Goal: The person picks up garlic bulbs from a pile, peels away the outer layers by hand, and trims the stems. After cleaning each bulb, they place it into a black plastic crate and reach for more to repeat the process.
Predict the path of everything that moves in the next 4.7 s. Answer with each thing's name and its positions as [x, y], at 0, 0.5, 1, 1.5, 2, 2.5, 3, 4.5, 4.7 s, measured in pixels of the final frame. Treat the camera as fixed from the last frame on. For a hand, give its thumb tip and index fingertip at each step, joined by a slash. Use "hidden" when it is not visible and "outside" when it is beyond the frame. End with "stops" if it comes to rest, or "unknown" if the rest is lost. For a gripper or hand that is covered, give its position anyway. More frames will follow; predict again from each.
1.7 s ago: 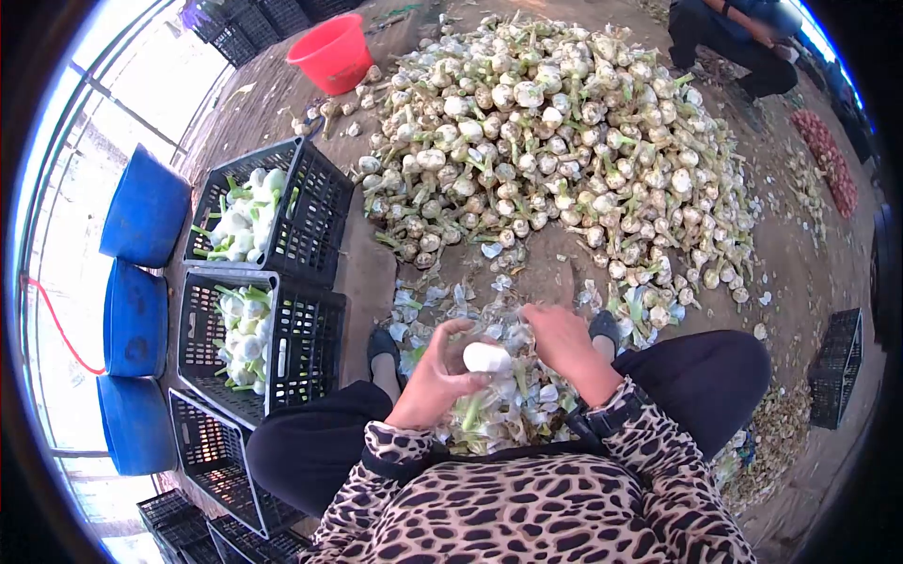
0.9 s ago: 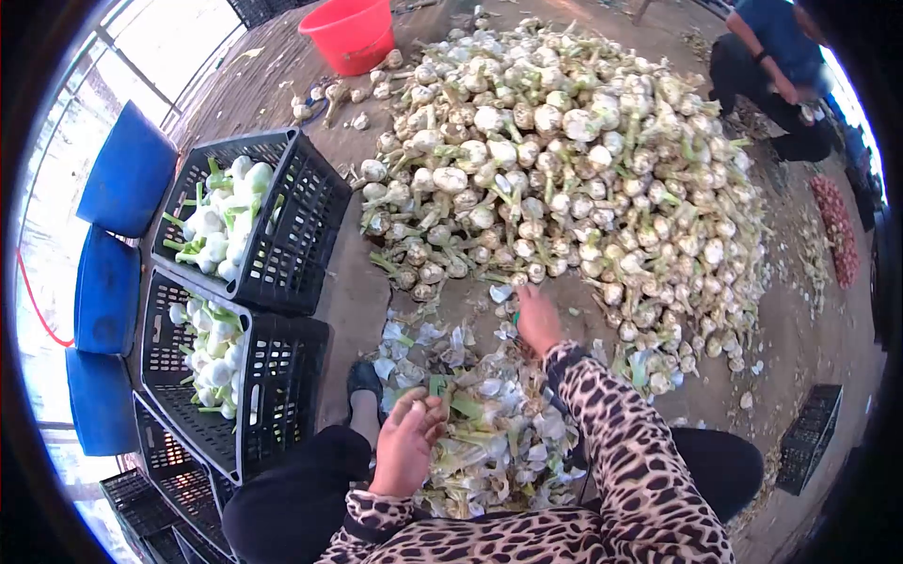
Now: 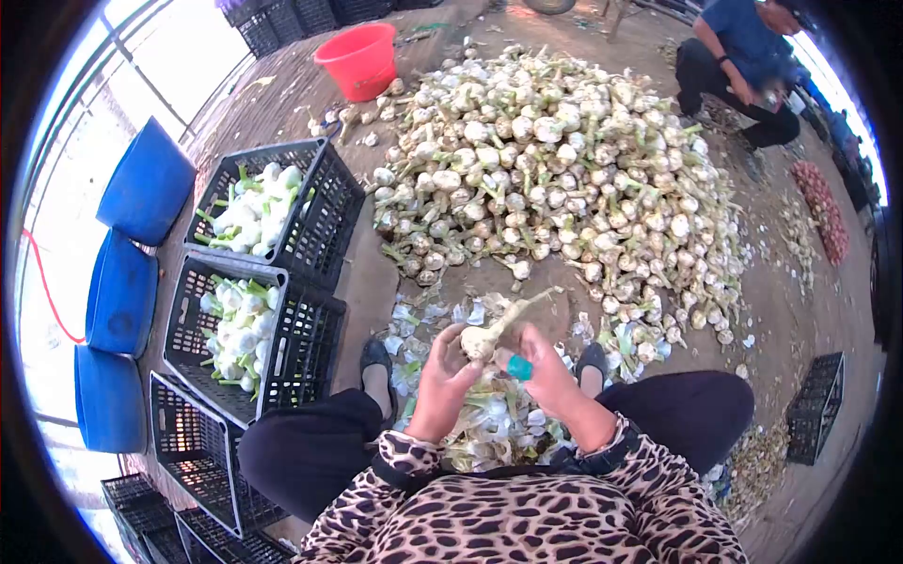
garlic bulb with green stem: [480, 341] [493, 346] [499, 350] [495, 355] [479, 349] [492, 367] [343, 328] hidden hidden
garlic bulb with green stem: [521, 269] [521, 269] [521, 269] [521, 269] [521, 269] [521, 269] [521, 269] [491, 354] [492, 353]
left hand: [479, 361]/[469, 326] [500, 368]/[479, 332] [479, 342]/[493, 335] [473, 351]/[490, 336] [470, 351]/[473, 332] [485, 370]/[496, 353] [330, 341]/[343, 321] [489, 378]/[483, 344] [489, 378]/[485, 344]
right hand: [497, 353]/[498, 332] [507, 347]/[503, 349] [516, 350]/[511, 334] [565, 314]/[567, 297] [519, 363]/[509, 341] [531, 350]/[528, 332] [526, 386]/[522, 386] [504, 342]/[494, 344] [502, 340]/[498, 339]

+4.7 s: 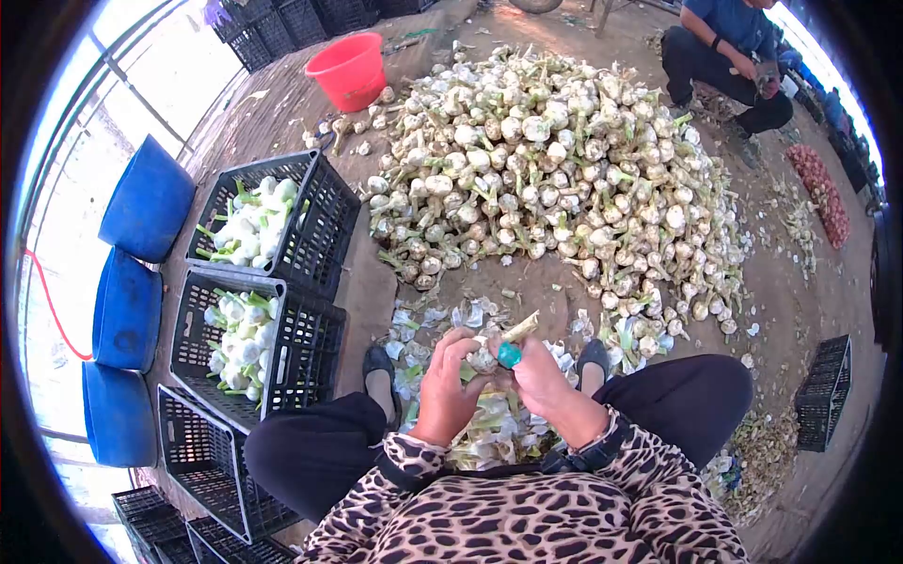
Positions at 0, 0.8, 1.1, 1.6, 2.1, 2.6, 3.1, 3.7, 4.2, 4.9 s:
garlic bulb with green stem: [484, 352] [506, 350] [510, 350] [491, 355] [484, 347] [477, 342] [480, 349] [467, 353] hidden hidden
left hand: [482, 378]/[475, 344] [465, 345]/[490, 341] [480, 345]/[498, 342] [451, 364]/[483, 344] [463, 356]/[473, 337] [457, 347]/[466, 331] [458, 348]/[472, 340] [464, 372]/[447, 336] [394, 344]/[402, 337] [437, 335]/[437, 327]
right hand: [492, 340]/[489, 339] [513, 357]/[510, 333] [514, 360]/[505, 331] [571, 302]/[563, 291] [503, 349]/[495, 336] [508, 350]/[497, 333] [512, 359]/[500, 338] [517, 372]/[503, 361] [491, 374]/[480, 369] [490, 283]/[486, 283]

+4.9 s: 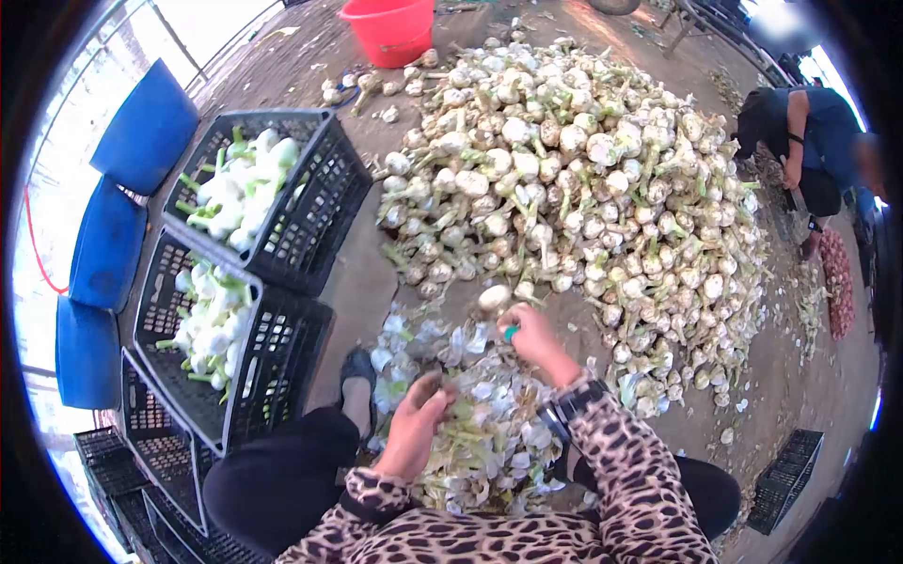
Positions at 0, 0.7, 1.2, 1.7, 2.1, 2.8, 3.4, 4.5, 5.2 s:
garlic bulb with green stem: [494, 298] [492, 457] [499, 449] [502, 445] [501, 464] [493, 452] [498, 467] [470, 450] [496, 469]
small knife: hidden hidden [528, 457] [527, 453] [525, 456] [520, 462] hidden [510, 455] [512, 441]
left hand: [440, 391]/[440, 375] [496, 476]/[490, 435] [501, 469]/[493, 419] [500, 453]/[502, 421] [483, 464]/[507, 434] [480, 461]/[487, 425] [479, 455]/[497, 434] [449, 452]/[462, 419] [491, 499]/[504, 443]
right hand: [510, 325]/[505, 323] [507, 455]/[499, 451] [522, 457]/[516, 445] [525, 448]/[530, 436] [575, 405]/[581, 403] [533, 466]/[530, 447] [521, 469]/[518, 458] [524, 463]/[517, 440] [534, 445]/[539, 431]

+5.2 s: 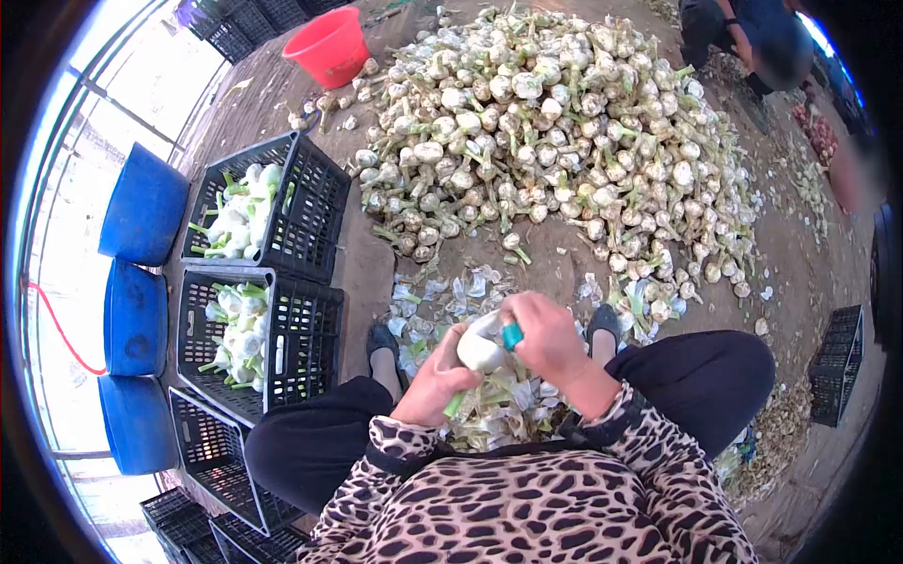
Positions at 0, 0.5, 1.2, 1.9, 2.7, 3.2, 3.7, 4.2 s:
garlic bulb with green stem: [480, 350] [449, 341] hidden hidden hidden hidden hidden hidden
left hand: [481, 378]/[484, 327] [459, 366]/[453, 316] [275, 343]/[294, 322] [427, 306]/[429, 301] [485, 366]/[448, 318] [475, 347]/[452, 312] [487, 355]/[463, 316] [466, 336]/[459, 313]
right hand: [516, 326]/[513, 310] [488, 339]/[483, 323] [500, 375]/[492, 367] [501, 219]/[501, 208] [474, 333]/[469, 334] [481, 325]/[479, 319] [492, 325]/[484, 327] [505, 317]/[503, 307]

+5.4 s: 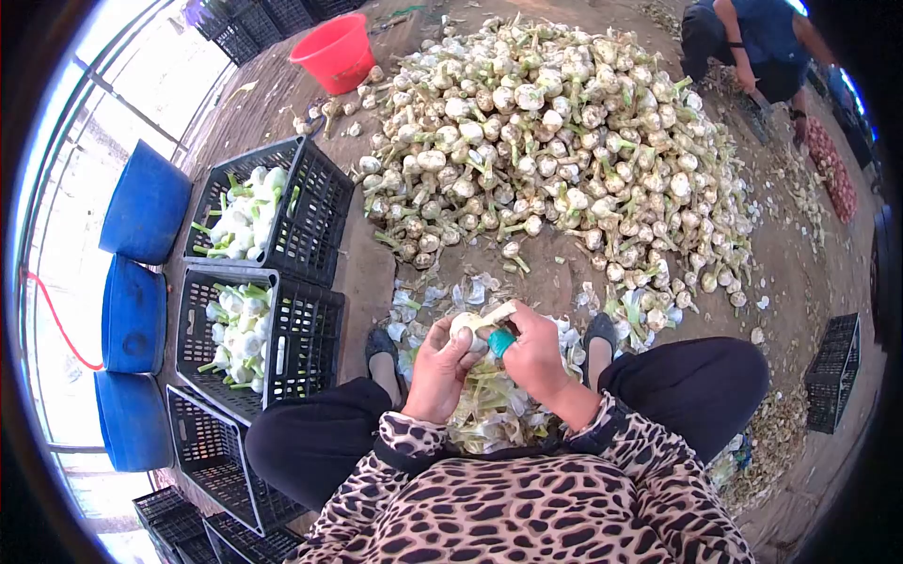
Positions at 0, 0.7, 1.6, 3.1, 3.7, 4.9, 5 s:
garlic bulb with green stem: [468, 331] [453, 330] [475, 340] [454, 349] [453, 344] [449, 352] [436, 351]
small knife: [488, 334] hidden [509, 320] [495, 353] [475, 348] [469, 357] [468, 358]
left hand: [466, 330]/[465, 319] [436, 326]/[455, 310] [458, 344]/[473, 318] [437, 334]/[454, 328] [466, 351]/[457, 326] [452, 373]/[429, 304] [436, 364]/[408, 302]
right hand: [488, 333]/[495, 320] [526, 316]/[511, 294] [511, 309]/[514, 303] [510, 352]/[498, 337] [494, 354]/[477, 338] [488, 350]/[466, 334] [473, 359]/[461, 349]

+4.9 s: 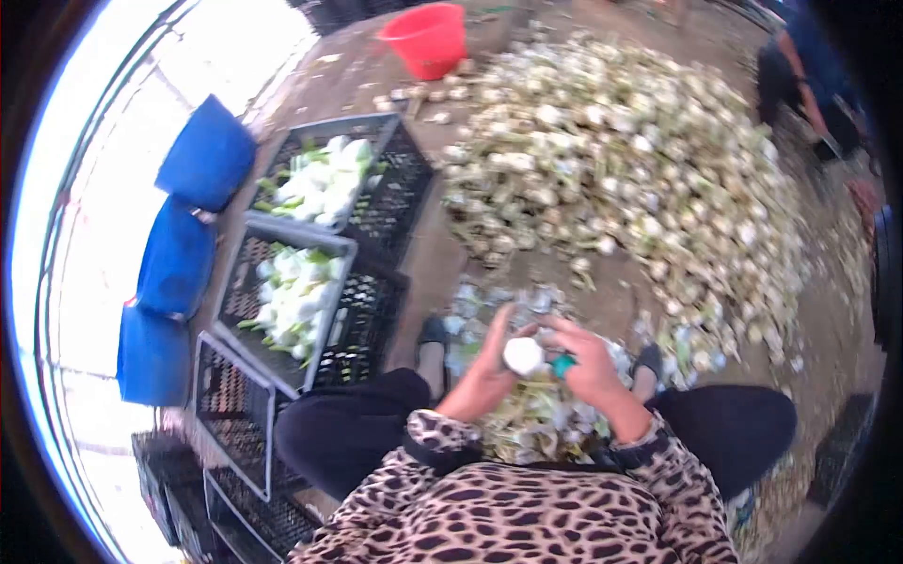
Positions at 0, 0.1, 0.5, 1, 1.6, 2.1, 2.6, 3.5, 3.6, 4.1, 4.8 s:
garlic bulb with green stem: [523, 355] [511, 352] [355, 302] hidden hidden hidden hidden hidden hidden hidden hidden
garlic bulb with green stem: [580, 265] [580, 265] [580, 265] [580, 265] [517, 347] [540, 347] [535, 340] [537, 344] [536, 346] [522, 339] [532, 353]
small knife: [541, 363] [540, 364] hidden hidden hidden hidden [567, 345] [562, 346] [561, 346] [558, 347] hidden
left hand: [522, 376]/[513, 304] [506, 365]/[494, 298] [353, 313]/[361, 295] [490, 320]/[491, 308] [515, 349]/[513, 330] [545, 373]/[533, 333] [554, 361]/[534, 319] [534, 342]/[547, 325] [535, 344]/[551, 323] [519, 335]/[530, 324] [542, 361]/[544, 336]
right hand: [560, 360]/[543, 340] [544, 365]/[534, 354] [515, 393]/[504, 388] [573, 296]/[570, 288] [542, 349]/[528, 342] [552, 343]/[548, 350] [561, 338]/[558, 333] [565, 350]/[563, 337] [582, 336]/[576, 328] [570, 347]/[564, 329] [591, 346]/[587, 328]

